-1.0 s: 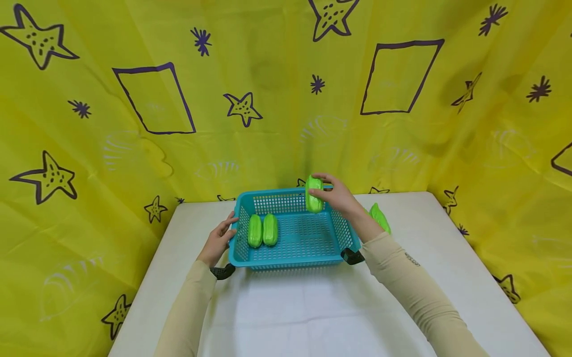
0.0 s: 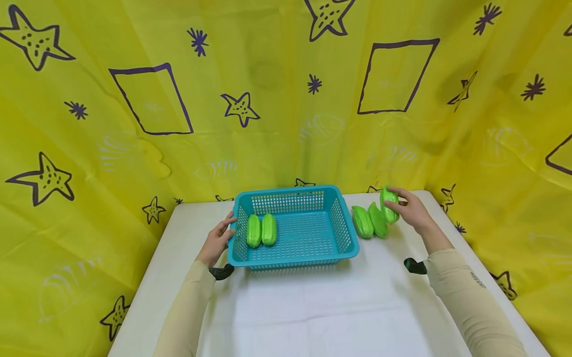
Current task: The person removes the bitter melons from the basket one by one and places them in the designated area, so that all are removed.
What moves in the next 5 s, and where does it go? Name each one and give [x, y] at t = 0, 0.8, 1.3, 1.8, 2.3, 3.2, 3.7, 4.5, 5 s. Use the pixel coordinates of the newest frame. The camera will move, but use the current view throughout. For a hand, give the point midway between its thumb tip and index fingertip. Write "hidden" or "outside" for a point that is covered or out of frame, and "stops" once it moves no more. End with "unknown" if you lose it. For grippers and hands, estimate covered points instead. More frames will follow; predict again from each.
green bitter melon: [390, 205] [393, 221] stops
right hand: [391, 195] [393, 211] [392, 213] [391, 213] [392, 212] [397, 186] [380, 180] [341, 189] [329, 190]

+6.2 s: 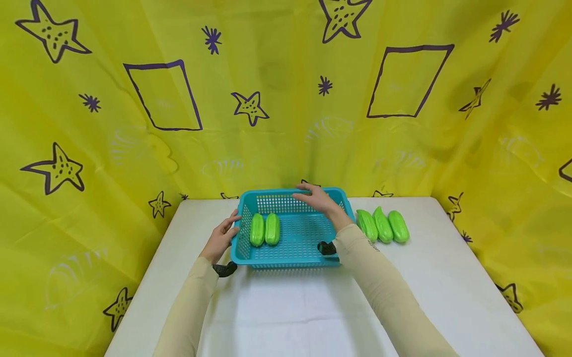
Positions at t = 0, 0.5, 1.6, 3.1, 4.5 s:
right hand: [298, 192] [286, 200] [274, 213] [271, 224] [274, 214]

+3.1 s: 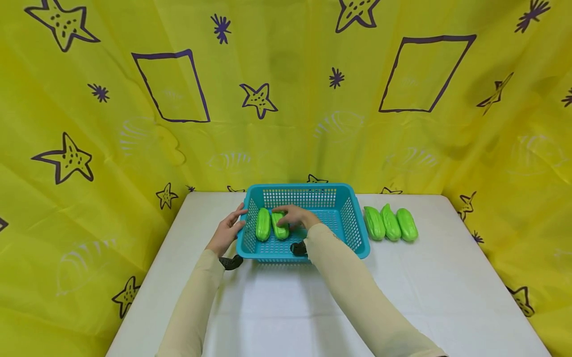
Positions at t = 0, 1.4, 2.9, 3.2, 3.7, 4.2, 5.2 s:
green bitter melon: [280, 225] [282, 216] [302, 205] [312, 211] [345, 226] [386, 240] [396, 263]
right hand: [277, 219] [280, 209] [301, 196] [313, 202] [346, 216] [388, 230] [394, 254]

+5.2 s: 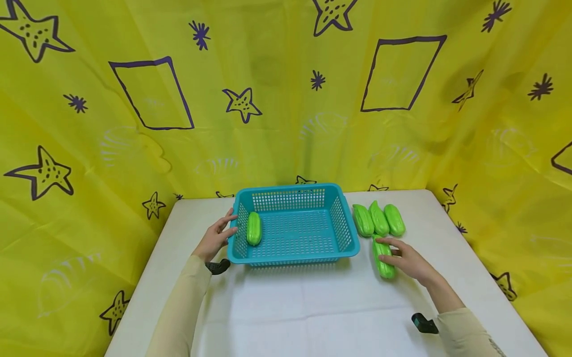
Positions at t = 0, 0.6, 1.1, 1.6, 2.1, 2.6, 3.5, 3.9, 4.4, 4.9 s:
right hand: [382, 249] [376, 250] [376, 248] [380, 245] [388, 231] [384, 217] [331, 193] [301, 187] [277, 192] [265, 205]

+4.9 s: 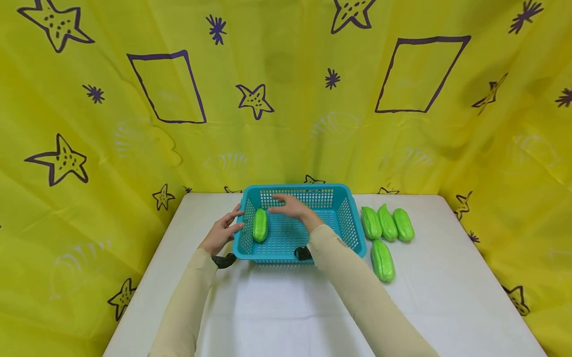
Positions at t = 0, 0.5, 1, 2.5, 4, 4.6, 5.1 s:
green bitter melon: [260, 225] [260, 225] [260, 225] [268, 227] [281, 214] [290, 206] [308, 214]
right hand: [273, 203] [270, 205] [267, 206] [262, 223] [276, 208] [287, 198] [307, 207]

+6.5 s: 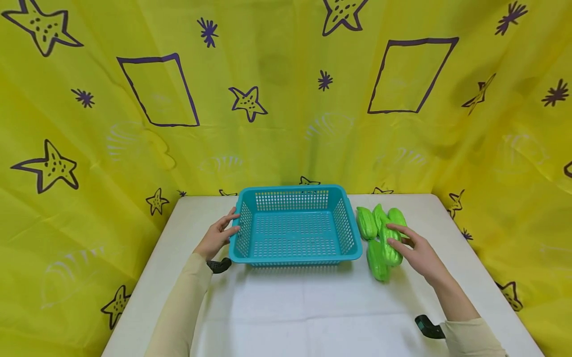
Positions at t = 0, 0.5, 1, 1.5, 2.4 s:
green bitter melon: [391, 243] [401, 252] [401, 259] [401, 263] [400, 265]
right hand: [393, 232] [400, 243] [399, 249] [400, 254] [397, 255]

